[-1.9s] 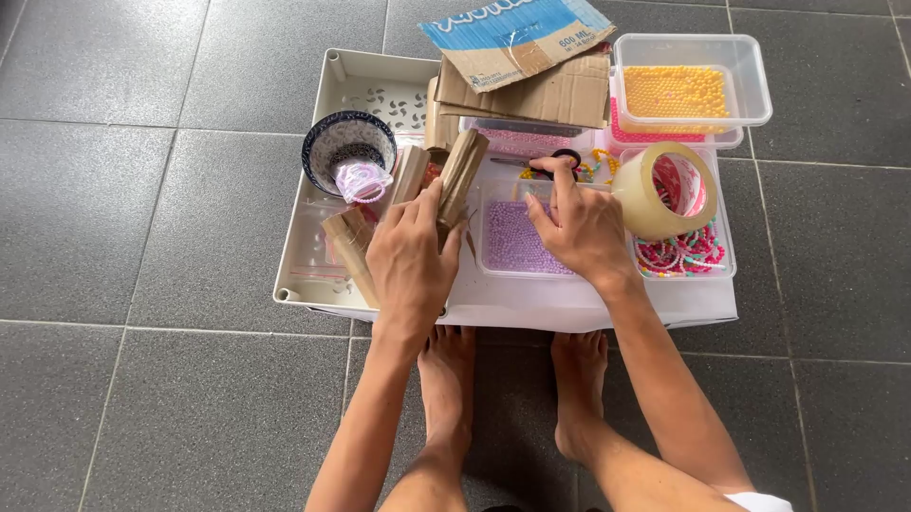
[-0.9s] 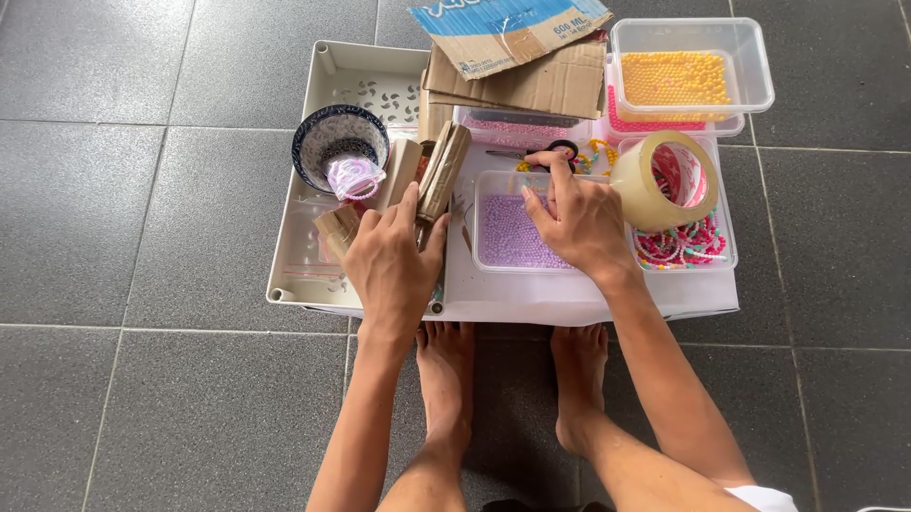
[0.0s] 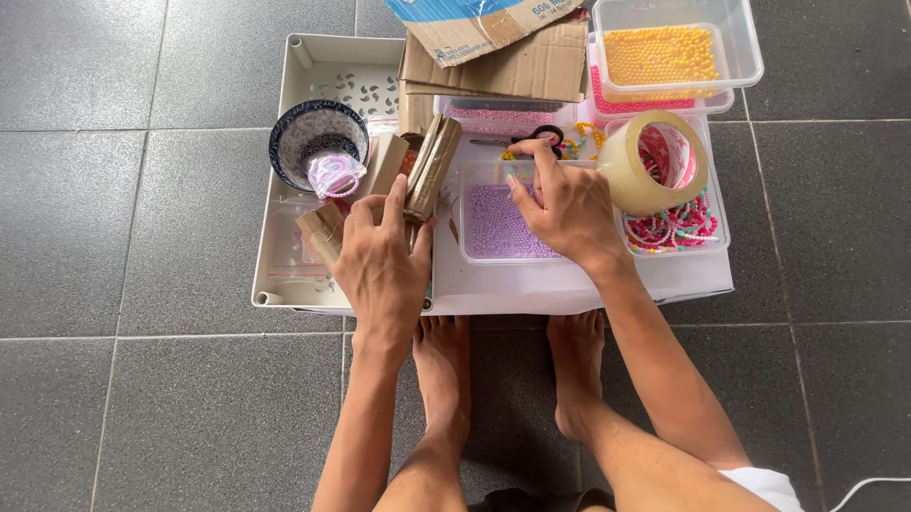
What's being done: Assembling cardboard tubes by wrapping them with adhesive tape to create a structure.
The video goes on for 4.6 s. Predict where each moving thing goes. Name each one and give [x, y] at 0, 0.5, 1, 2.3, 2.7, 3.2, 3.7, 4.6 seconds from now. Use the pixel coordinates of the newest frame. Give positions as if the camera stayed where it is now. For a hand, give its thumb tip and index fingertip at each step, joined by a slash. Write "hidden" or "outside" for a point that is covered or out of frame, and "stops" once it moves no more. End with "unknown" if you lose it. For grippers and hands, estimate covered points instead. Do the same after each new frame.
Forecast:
rolled brown cardboard tube: [431, 168] [436, 167] [414, 154] [416, 174] [410, 171] [402, 142] stops
blue printed cardboard piece: [481, 16] [481, 16] [481, 16] [481, 16] [481, 16] [481, 16] outside outside
stack of brown cardboard sheets: [495, 65] [495, 65] [495, 65] [495, 65] [495, 65] [495, 65] [495, 65] [529, 78]
left hand: [430, 226]/[402, 180] [428, 223]/[407, 177] [404, 205]/[381, 165] [426, 210]/[390, 205] [418, 191]/[392, 177] [452, 170]/[435, 143] [475, 72]/[507, 15] [418, 75]/[448, 38]

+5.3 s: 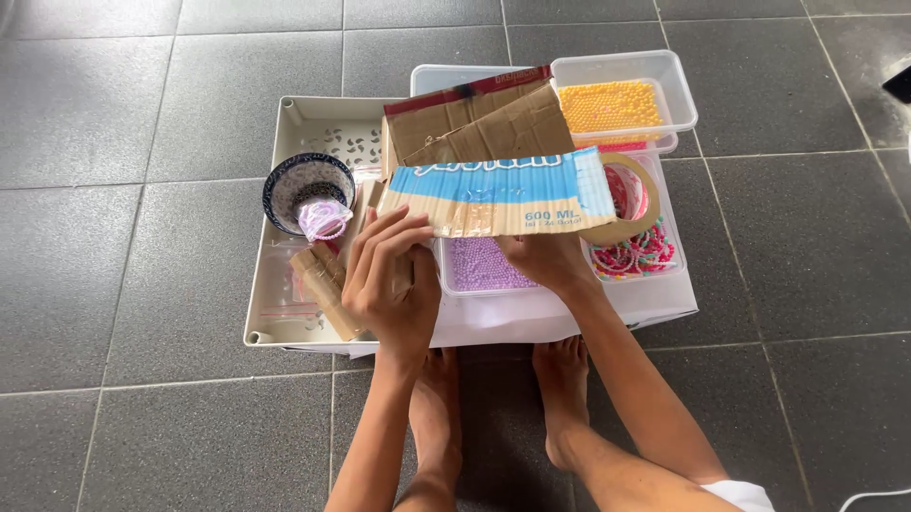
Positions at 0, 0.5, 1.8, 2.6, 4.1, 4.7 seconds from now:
stack of brown cardboard sheets: [480, 125] [480, 125] [480, 125] [482, 124] [465, 90] [471, 104]
left hand: [411, 228]/[436, 231] [414, 234]/[438, 239] [441, 230]/[434, 221] [426, 157]/[392, 123] [409, 76]/[391, 78] [391, 107]/[402, 100]
right hand: [503, 228]/[516, 223] [501, 240]/[511, 219] [484, 238]/[491, 205] [518, 224]/[505, 211] [519, 218]/[520, 226] [519, 220]/[517, 219]

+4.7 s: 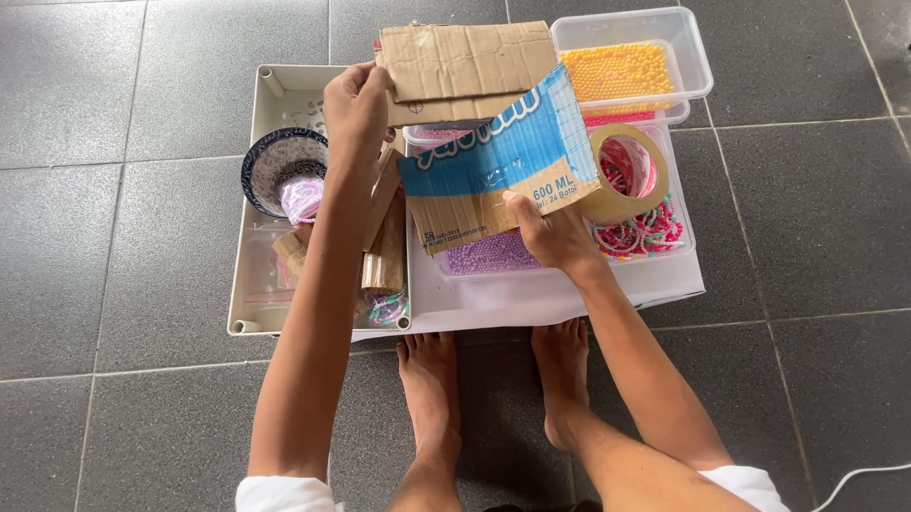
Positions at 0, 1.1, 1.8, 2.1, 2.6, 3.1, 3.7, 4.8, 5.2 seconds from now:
left hand: [381, 74]/[394, 68] [351, 150]/[371, 126] [348, 159]/[359, 99] [358, 155]/[380, 130] [376, 154]/[375, 116] [351, 158]/[368, 111] stops
right hand: [518, 199]/[516, 197] [517, 194]/[512, 166] [521, 199]/[514, 172] [520, 197]/[515, 167] stops

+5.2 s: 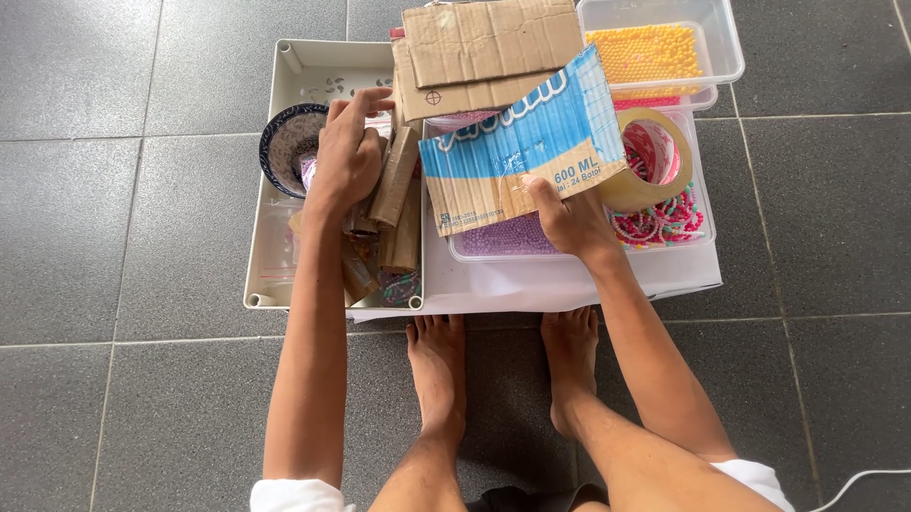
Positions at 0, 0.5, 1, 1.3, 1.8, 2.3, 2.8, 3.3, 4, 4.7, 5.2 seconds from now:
blue printed cardboard piece: [522, 151] [521, 151] [517, 150] [515, 154] [509, 163] [517, 153] [512, 160] [506, 158] [512, 150] stops
left hand: [368, 141]/[389, 96] [369, 138]/[387, 97] [375, 135]/[386, 97] [416, 141]/[389, 98] [389, 120]/[389, 90] [466, 157]/[452, 144] [416, 118]/[433, 108] [513, 223]/[508, 170] [506, 232]/[514, 157] [497, 181]/[492, 170] [494, 184]/[492, 166]
right hand: [539, 185]/[535, 149] [534, 185]/[538, 138] [528, 188]/[534, 141] [523, 192]/[525, 186] [535, 189]/[530, 181] [529, 181]/[527, 180] [524, 184]/[522, 177] [518, 183]/[522, 191] [516, 176]/[529, 203] [517, 177]/[525, 195] [513, 175]/[522, 198]

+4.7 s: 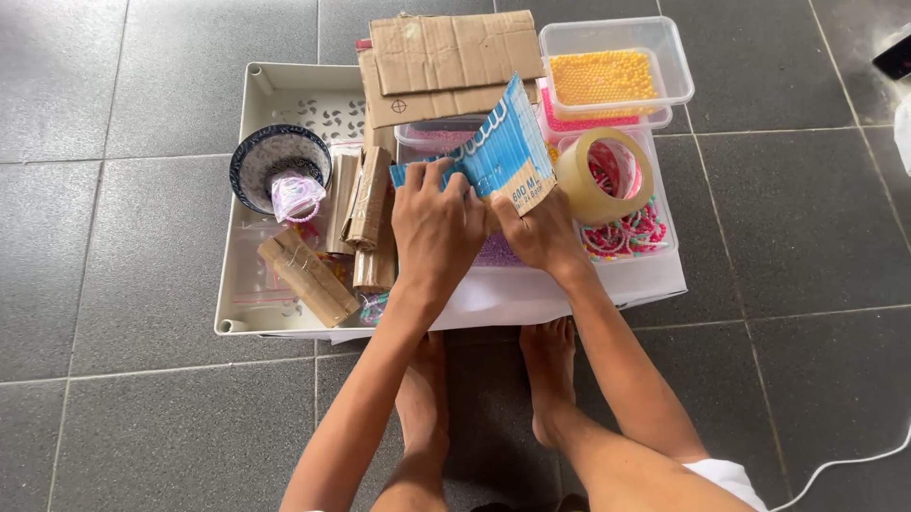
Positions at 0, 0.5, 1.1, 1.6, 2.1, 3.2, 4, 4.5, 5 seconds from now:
blue printed cardboard piece: [481, 164] [482, 161] [475, 166] [474, 165] [475, 167] [477, 171] [473, 170] [448, 187] [418, 190]
left hand: [469, 195]/[463, 185] [466, 198]/[464, 180] [456, 200]/[462, 192] [452, 201]/[459, 186] [442, 203]/[449, 189] [447, 208]/[455, 191] [465, 202]/[472, 174] [452, 203]/[460, 180] [380, 172]/[394, 154]
right hand: [487, 191]/[497, 208] [484, 189]/[494, 211] [481, 189]/[493, 206] [483, 193]/[494, 210] [486, 191]/[495, 209] [488, 196]/[494, 208] [483, 195]/[496, 179] [491, 189]/[477, 132] [455, 179]/[449, 153]

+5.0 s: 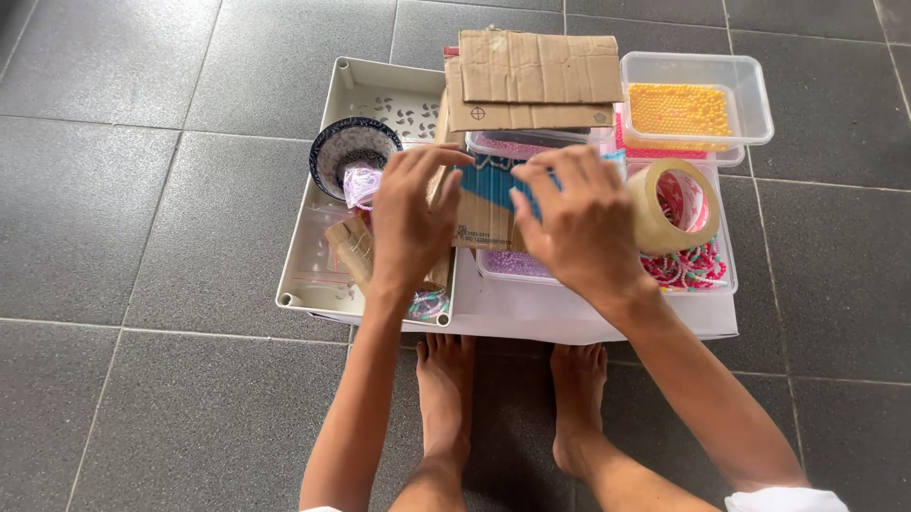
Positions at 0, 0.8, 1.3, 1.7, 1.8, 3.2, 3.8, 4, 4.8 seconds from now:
blue printed cardboard piece: [498, 196] [542, 194] [551, 198] stops
small clear bag of bead bracelets: [362, 186] [427, 154] [528, 209] [524, 216] [525, 215] [523, 224] [521, 227] [518, 230] [506, 232]
left hand: [453, 175]/[470, 160] [409, 124]/[415, 109] [531, 182]/[524, 176] [534, 195]/[519, 163] [534, 198]/[519, 164] [514, 193]/[529, 160] [511, 196]/[526, 165] [508, 195]/[527, 168] [506, 192]/[528, 180]
right hand: [520, 191]/[519, 165] [491, 207]/[491, 186] [566, 171]/[546, 155] [545, 193]/[543, 182] [547, 191]/[546, 182] [542, 185]/[537, 164] [536, 192]/[530, 189] [530, 199]/[528, 197] [516, 216]/[520, 216]

